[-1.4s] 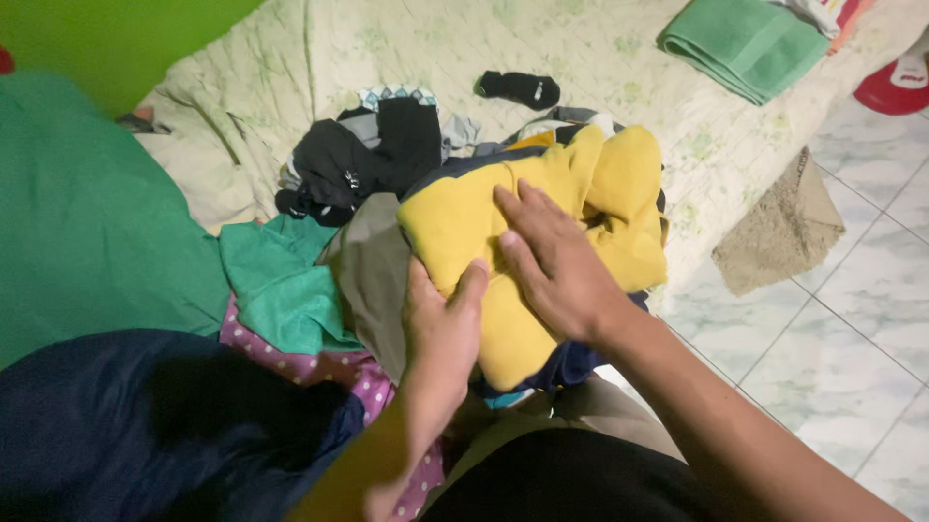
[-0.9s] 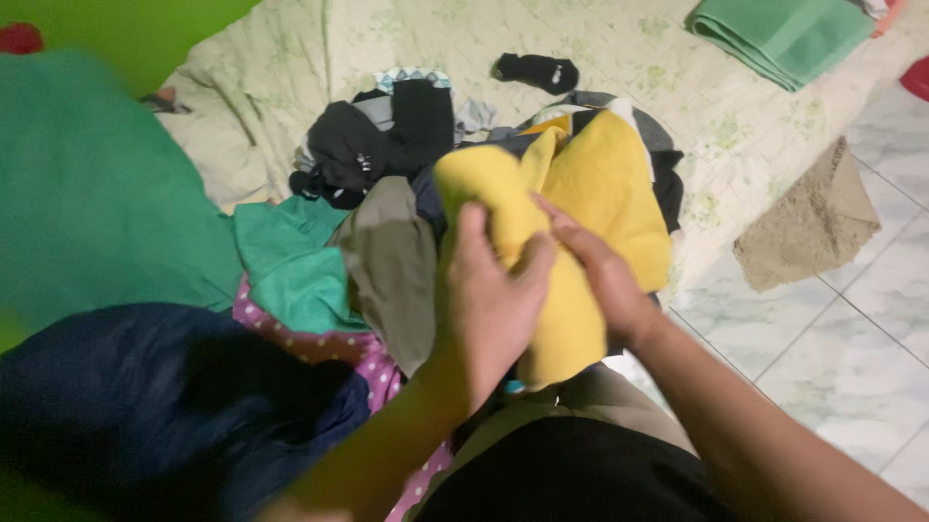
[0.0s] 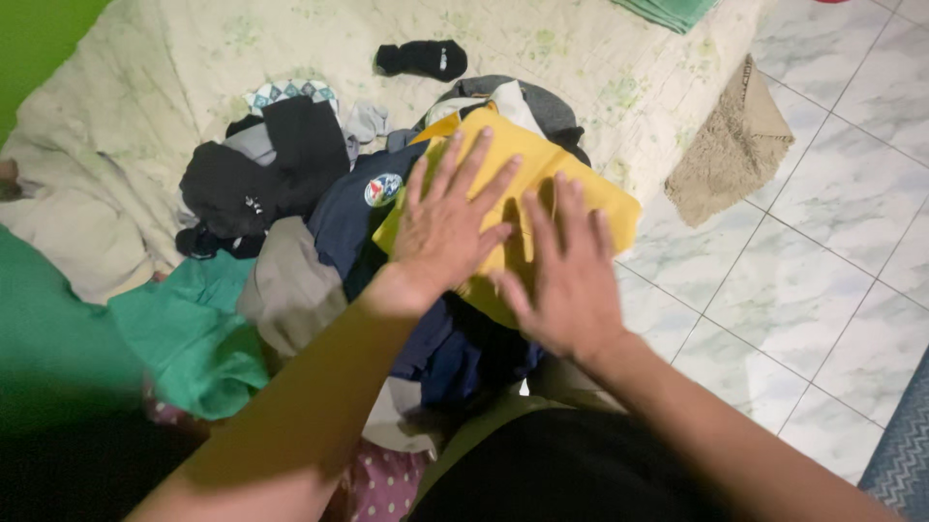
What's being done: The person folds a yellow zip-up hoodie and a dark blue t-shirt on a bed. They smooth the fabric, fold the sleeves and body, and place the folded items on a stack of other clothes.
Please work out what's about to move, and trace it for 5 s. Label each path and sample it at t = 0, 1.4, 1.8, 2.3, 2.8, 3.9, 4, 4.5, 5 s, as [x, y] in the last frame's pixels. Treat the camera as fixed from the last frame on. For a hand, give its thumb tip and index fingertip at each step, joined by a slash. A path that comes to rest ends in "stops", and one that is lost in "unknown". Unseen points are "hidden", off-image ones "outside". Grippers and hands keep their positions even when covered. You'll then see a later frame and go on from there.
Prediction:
yellow zip-up hoodie: [515, 203] [487, 206] [515, 213] [562, 312] [763, 160] outside outside outside outside
left hand: [510, 228]/[514, 158] [443, 218]/[416, 229] [486, 230]/[477, 225] [615, 251]/[579, 192] [622, 221]/[608, 212] outside outside outside outside
right hand: [511, 268]/[552, 196] [493, 277]/[546, 204] [489, 346]/[548, 208] [628, 295]/[619, 265] [897, 144]/[816, 139] outside outside outside outside

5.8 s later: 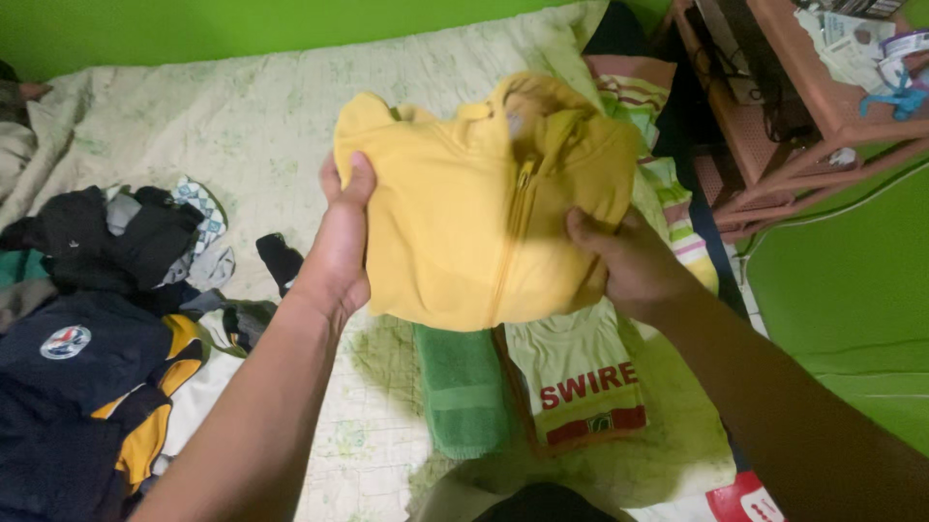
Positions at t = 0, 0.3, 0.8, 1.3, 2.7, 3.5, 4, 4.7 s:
yellow zip-up hoodie: [486, 210] [508, 179] [521, 233] [520, 225] [529, 232] [523, 268] stops
left hand: [367, 155]/[382, 152] [396, 153]/[441, 162] [450, 212]/[472, 218] [499, 237]/[479, 248] [528, 272]/[499, 220] [485, 424]/[449, 378] [357, 504]/[360, 489] outside
right hand: [570, 212]/[551, 189] [567, 168]/[548, 157] [574, 202]/[557, 210] [563, 213]/[565, 220] [545, 246]/[558, 210] [605, 353]/[620, 307] [495, 467]/[511, 394] outside

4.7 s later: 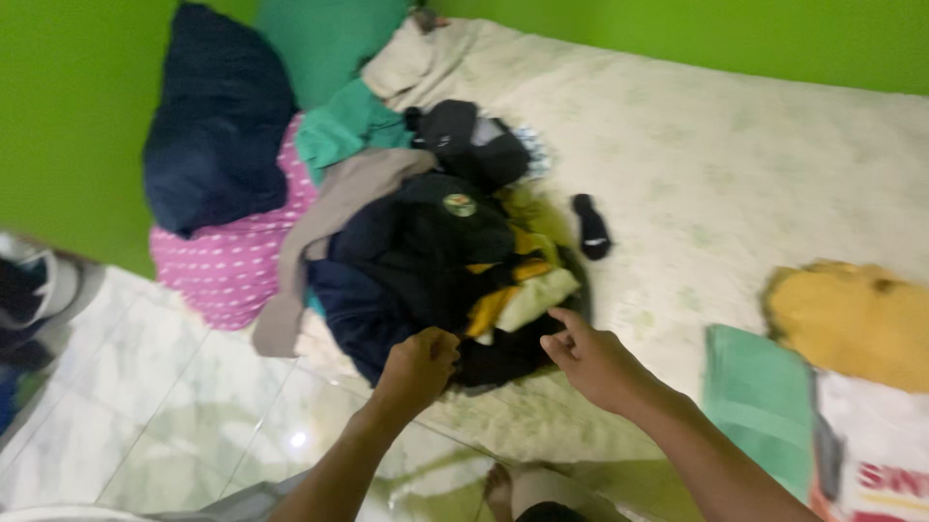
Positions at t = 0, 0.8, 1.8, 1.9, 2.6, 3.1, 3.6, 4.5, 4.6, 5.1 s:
navy elastic-waist shorts: [406, 276] [406, 276] [420, 225] [416, 214] [405, 197] [405, 196] [402, 183] [408, 137] [433, 107] [451, 236]
left hand: [449, 338]/[453, 342] [331, 228]/[328, 237] [377, 207]/[396, 164] [374, 196]/[392, 151] [346, 105]/[366, 103] [350, 118]/[376, 79] [327, 86]/[363, 73] outside outside [334, 198]/[358, 198]
right hand: [545, 339]/[556, 311] [438, 275]/[448, 260] [378, 138]/[400, 148] [374, 125]/[391, 134] [358, 111]/[384, 138] [343, 113]/[384, 106] [403, 142]/[408, 118] [492, 90]/[501, 74] [521, 48]/[522, 17] [482, 298]/[482, 286]

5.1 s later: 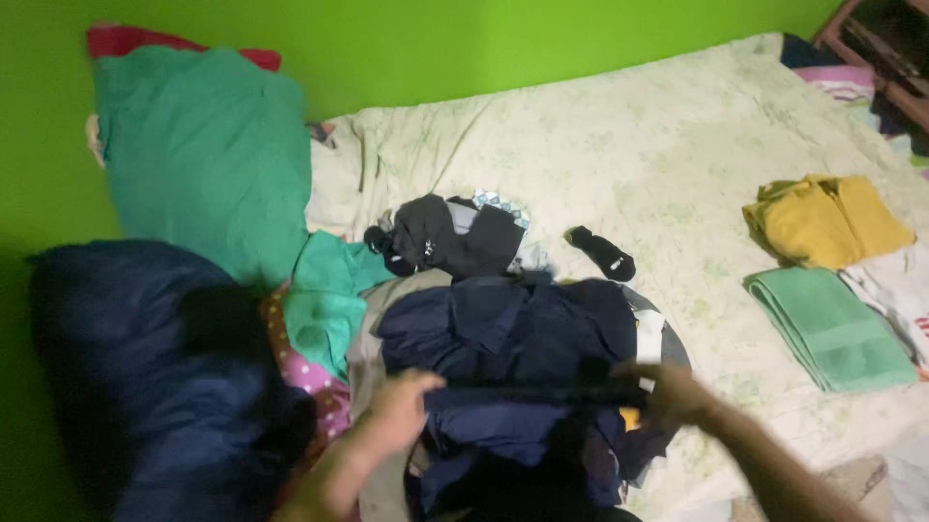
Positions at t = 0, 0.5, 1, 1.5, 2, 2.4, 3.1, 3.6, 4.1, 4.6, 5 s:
navy elastic-waist shorts: [515, 355] [537, 267] [518, 277] [514, 277] [522, 269] [511, 249] [491, 241] [518, 256] [462, 230] [502, 259] [498, 273]
left hand: [418, 400]/[443, 383] [415, 305]/[434, 226] [373, 228]/[364, 213] [380, 229]/[372, 213] [361, 207]/[353, 168] [333, 177]/[328, 157] [290, 151]/[294, 129] [496, 126]/[513, 130] [505, 165]/[509, 150] [521, 204]/[532, 184] [472, 228]/[498, 205]
right hand: [638, 404]/[620, 392] [665, 268]/[670, 210] [689, 233]/[664, 207] [687, 228]/[665, 222] [683, 224]/[705, 205] [690, 153]/[683, 136] [661, 118]/[646, 93] [533, 91]/[529, 94] [548, 184]/[555, 209] [516, 242]/[510, 222] [592, 186]/[602, 175]

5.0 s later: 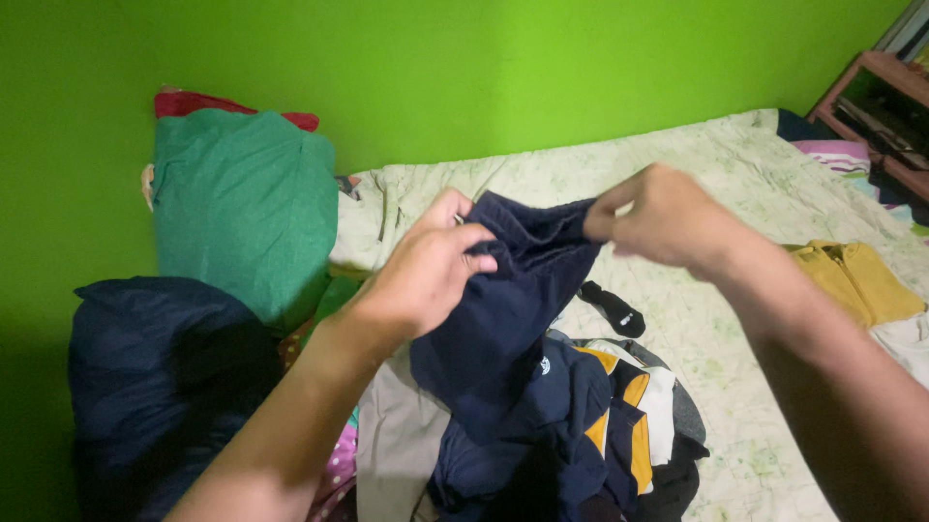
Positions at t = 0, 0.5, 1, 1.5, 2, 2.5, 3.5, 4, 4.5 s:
navy elastic-waist shorts: [501, 304] [501, 296] [479, 292] [512, 313] [534, 224] [525, 387] [544, 377] [531, 385] [541, 400]
left hand: [477, 261]/[501, 241] [485, 218]/[480, 210] [477, 209]/[480, 195] [478, 255]/[467, 229] [481, 200]/[472, 161] [499, 451]/[481, 376] [474, 335]/[454, 293] [467, 374]/[467, 325] [465, 382]/[457, 348]
right hand: [589, 226]/[599, 216] [587, 225]/[561, 228] [541, 289]/[552, 259] [559, 290]/[580, 234] [578, 224]/[572, 184] [585, 416]/[578, 377] [608, 318]/[603, 312] [607, 352]/[602, 315] [637, 402]/[640, 377]

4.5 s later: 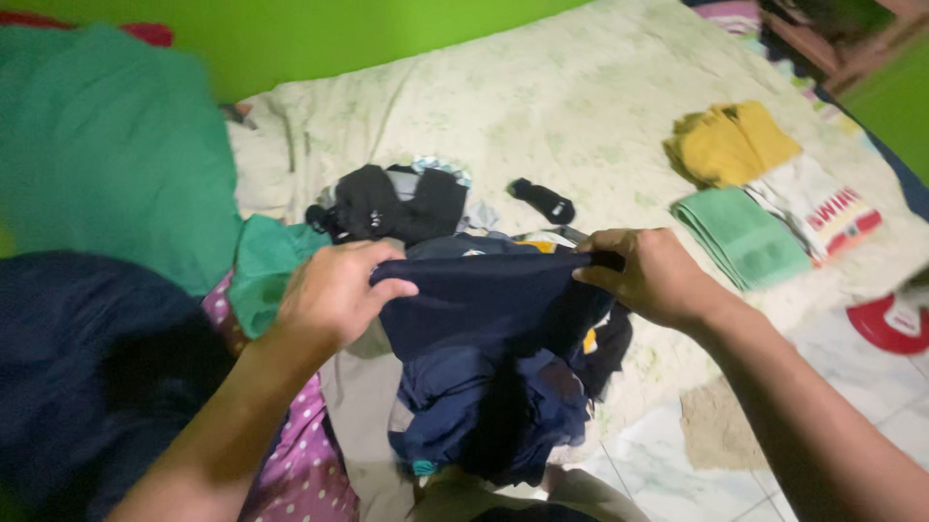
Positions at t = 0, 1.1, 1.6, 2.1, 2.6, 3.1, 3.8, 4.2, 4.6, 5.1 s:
navy elastic-waist shorts: [493, 302] [720, 291] [692, 210] [633, 125] [616, 187] stops
dark blue t-shirt with round logo: [486, 399] [486, 399] [486, 399] [486, 399] [486, 399] [486, 399] [486, 399] [486, 399] [423, 276] [369, 252]
left hand: [415, 292]/[401, 260] [712, 268]/[693, 259] [700, 168]/[679, 170] [652, 122]/[643, 110] [657, 311]/[643, 308] [634, 272]/[625, 270] [481, 408]/[477, 420] [425, 437]/[416, 434] [381, 378]/[377, 377] [406, 302]/[397, 289]
right hand: [583, 282]/[583, 259] [867, 239]/[853, 231] [793, 143]/[782, 139] [738, 89]/[727, 80] [764, 208]/[757, 210] [709, 207]/[703, 211] [596, 336]/[583, 332] [492, 326]/[485, 292] [460, 299]/[463, 292] [401, 288]/[409, 272]

